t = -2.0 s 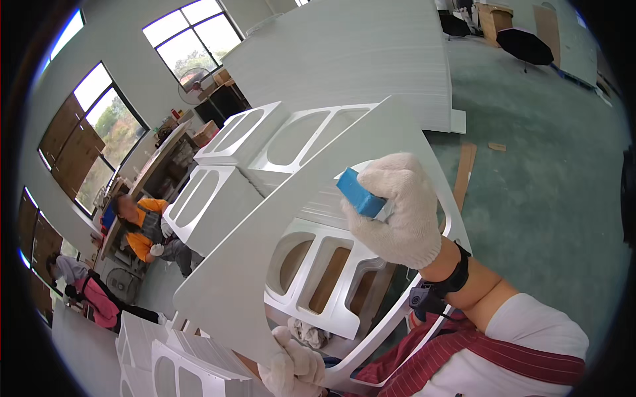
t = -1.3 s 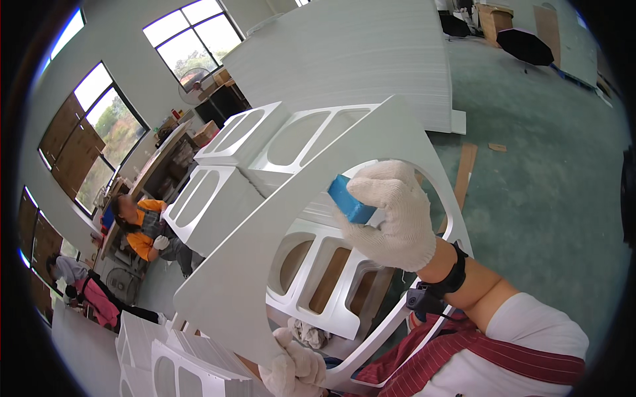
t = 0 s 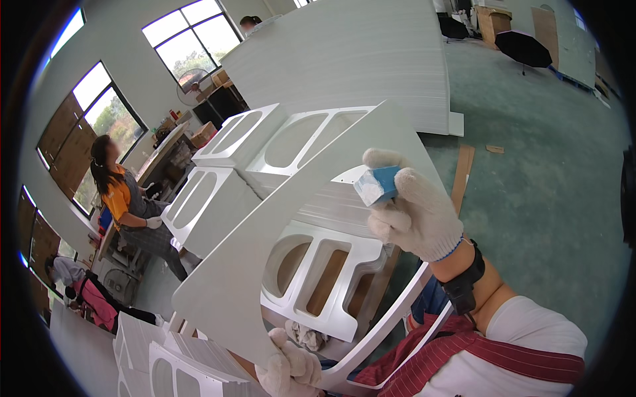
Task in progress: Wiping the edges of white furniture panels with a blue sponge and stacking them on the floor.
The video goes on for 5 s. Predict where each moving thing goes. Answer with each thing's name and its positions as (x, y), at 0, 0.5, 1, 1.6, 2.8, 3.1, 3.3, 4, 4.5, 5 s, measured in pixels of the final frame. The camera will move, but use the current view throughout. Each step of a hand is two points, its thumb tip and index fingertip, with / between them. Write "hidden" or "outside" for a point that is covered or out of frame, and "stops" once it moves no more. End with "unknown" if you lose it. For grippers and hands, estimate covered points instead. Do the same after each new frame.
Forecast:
blue sponge block: (378, 186) (382, 182) (373, 191) (358, 191) (356, 191) (356, 192) (344, 200) (339, 204) (349, 188) (339, 201)
right hand: (407, 159)/(368, 155) (393, 207)/(370, 166) (372, 208)/(377, 174) (351, 206)/(354, 173) (347, 208)/(353, 172) (347, 207)/(352, 173) (339, 214)/(341, 183) (342, 214)/(337, 192) (345, 201)/(346, 171) (334, 217)/(335, 185)

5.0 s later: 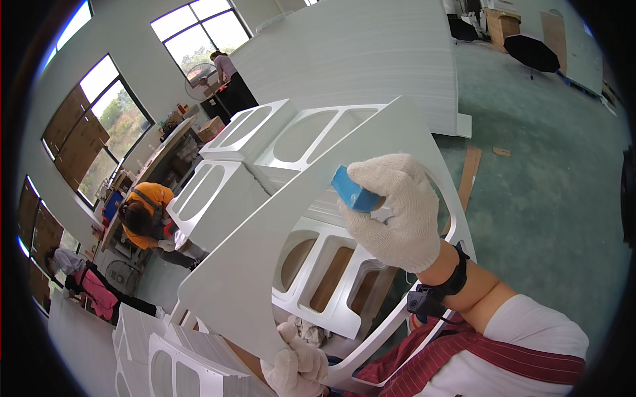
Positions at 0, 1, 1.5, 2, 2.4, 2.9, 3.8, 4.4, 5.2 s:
blue sponge block: (355, 190) (377, 174) (342, 201) (376, 173) (330, 210) (412, 159) (288, 267) (384, 167) (351, 179)
right hand: (349, 207)/(352, 174) (368, 190)/(377, 156) (341, 215)/(340, 182) (368, 185)/(377, 155) (331, 227)/(328, 191) (402, 168)/(411, 143) (297, 286)/(276, 261) (375, 174)/(383, 149) (348, 189)/(349, 163)

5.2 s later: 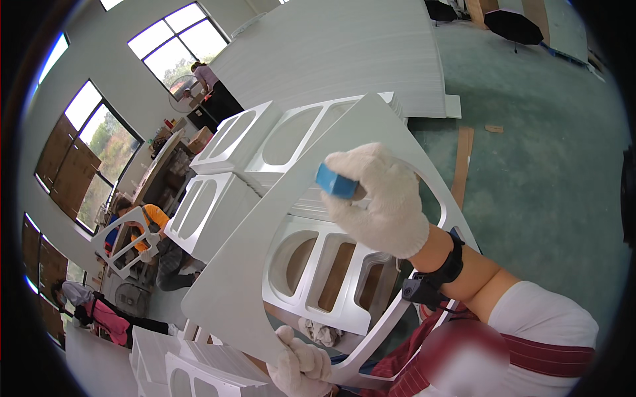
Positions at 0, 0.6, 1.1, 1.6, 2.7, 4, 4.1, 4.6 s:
blue sponge block: (337, 182) (340, 180) (305, 221) (387, 163) (311, 205) (431, 133) (448, 130) (392, 198)
white cut-out furniture panel: (333, 256) (332, 255) (338, 251) (327, 259) (330, 266) (325, 262) (319, 270) (288, 303)
left hand: (283, 354)/(286, 323) (282, 350)/(286, 320) (281, 349)/(286, 322) (280, 345)/(289, 321) (282, 350)/(288, 327) (288, 355)/(297, 336) (262, 367)/(275, 348) (248, 369)/(256, 356)
right hand: (335, 192)/(332, 166) (335, 190)/(335, 162) (305, 233)/(300, 202) (381, 169)/(386, 147) (311, 215)/(306, 188) (426, 143)/(430, 125) (447, 139)/(448, 123) (397, 199)/(394, 192)

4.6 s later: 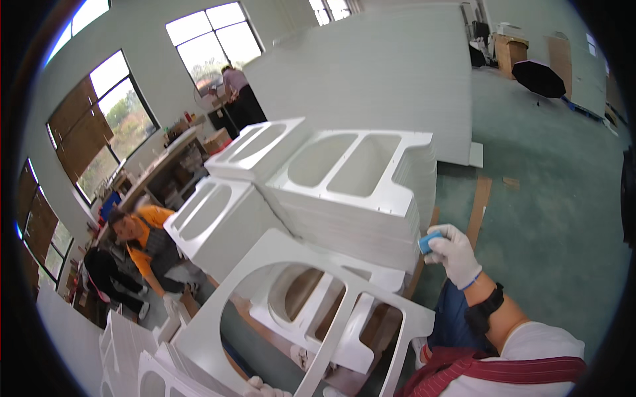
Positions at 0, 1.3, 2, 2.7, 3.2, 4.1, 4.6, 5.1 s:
blue sponge block: (430, 242) (420, 276) (437, 258) (310, 355) (381, 294) (404, 310) (397, 312) (394, 313)
white cut-out furniture panel: (303, 332) (347, 332) (350, 341) (328, 351) (344, 340) (328, 323) (332, 327) (297, 341)
left hand: (247, 394)/(258, 382) (285, 364)/(300, 363) (287, 365)/(302, 360) (287, 362)/(303, 353) (283, 368)/(300, 360) outside/(241, 391) outside/(245, 390) (236, 394)/(249, 384)
right hand: (435, 243)/(432, 236) (427, 271)/(418, 268) (443, 255)/(434, 249) (316, 360)/(305, 351) (381, 300)/(378, 289) (401, 316)/(404, 311) (397, 313)/(398, 315) (415, 309)/(413, 309)

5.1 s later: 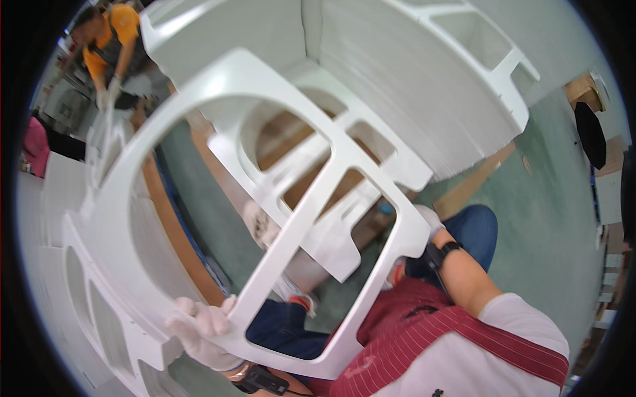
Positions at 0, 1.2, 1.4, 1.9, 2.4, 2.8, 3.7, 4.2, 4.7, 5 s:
white cut-out furniture panel: (268, 218) hidden hidden hidden (93, 364) (96, 356) (105, 341) hidden hidden hidden
white cut-out furniture panel: (311, 164) (311, 164) (311, 164) (311, 164) (311, 164) (311, 164) (311, 164) (325, 145) stops
left hand: (168, 322)/(188, 306) outside outside outside/(133, 393) (114, 363)/(114, 354) (124, 361)/(145, 352) (165, 376)/(185, 373) (241, 270)/(254, 278) (248, 259)/(257, 266) (244, 254)/(253, 263)

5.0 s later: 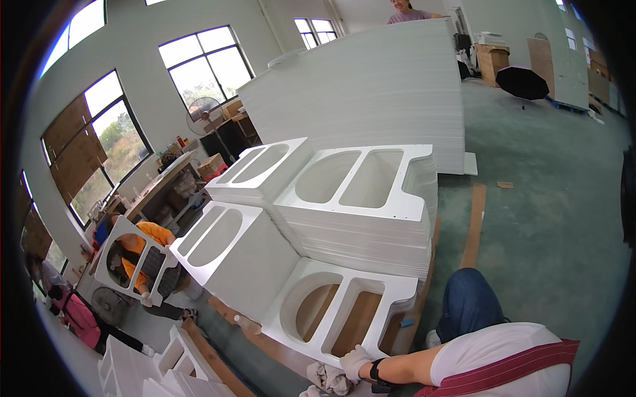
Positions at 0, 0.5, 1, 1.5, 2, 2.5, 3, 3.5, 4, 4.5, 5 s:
white cut-out furniture panel: (338, 311) (337, 305) (303, 304) (379, 295) (423, 266) (414, 309) (419, 281) (405, 283) (399, 290) (390, 283) (329, 270)
left hand: (311, 386)/(320, 391) (320, 374)/(316, 371) (283, 367)/(296, 362) outside outside outside outside outside outside outside outside
right hand: (351, 370)/(351, 367) (337, 368)/(340, 357) outside/(343, 390) outside/(327, 378) (262, 389)/(241, 328) (396, 217)/(405, 212) (468, 141)/(461, 151) (484, 202)/(478, 222) (493, 259)/(486, 273) (489, 253)/(481, 270) (483, 254)/(475, 268)

